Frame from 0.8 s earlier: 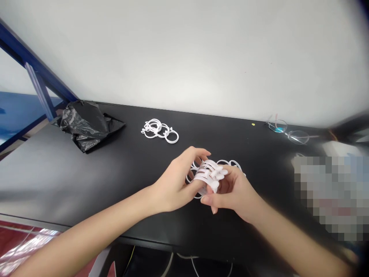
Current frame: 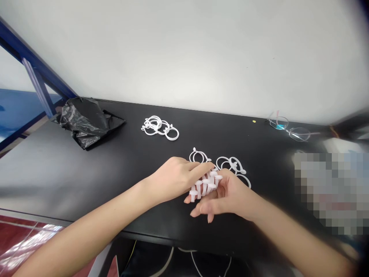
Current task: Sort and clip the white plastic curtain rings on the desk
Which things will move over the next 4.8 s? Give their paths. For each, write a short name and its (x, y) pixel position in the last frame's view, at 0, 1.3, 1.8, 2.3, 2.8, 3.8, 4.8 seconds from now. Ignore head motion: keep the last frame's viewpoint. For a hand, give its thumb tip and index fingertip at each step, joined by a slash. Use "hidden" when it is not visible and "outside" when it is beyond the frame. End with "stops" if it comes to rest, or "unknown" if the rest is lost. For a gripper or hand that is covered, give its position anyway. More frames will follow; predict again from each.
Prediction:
bunch of white plastic curtain rings: (206, 184) (202, 179) (203, 178) (205, 183) (204, 190) (205, 174) (206, 174)
left hand: (203, 173)/(210, 168) (201, 169)/(202, 171) (202, 170)/(206, 169) (200, 171)/(203, 175) (206, 183)/(206, 184) (206, 178)/(214, 158) (198, 167)/(189, 174)
right hand: (197, 210)/(190, 199) (207, 178)/(208, 192) (205, 178)/(203, 191) (207, 181)/(219, 214) (213, 196)/(228, 223) (196, 190)/(197, 191) (204, 171)/(199, 198)

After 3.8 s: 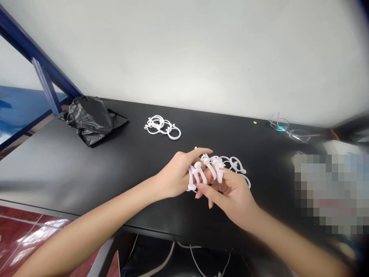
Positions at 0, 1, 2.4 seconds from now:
bunch of white plastic curtain rings: (206, 172) (207, 172) (223, 182)
left hand: (207, 176)/(215, 157) (199, 166)/(191, 173) (206, 167)/(195, 180)
right hand: (197, 187)/(199, 188) (206, 169)/(201, 195) (215, 180)/(217, 208)

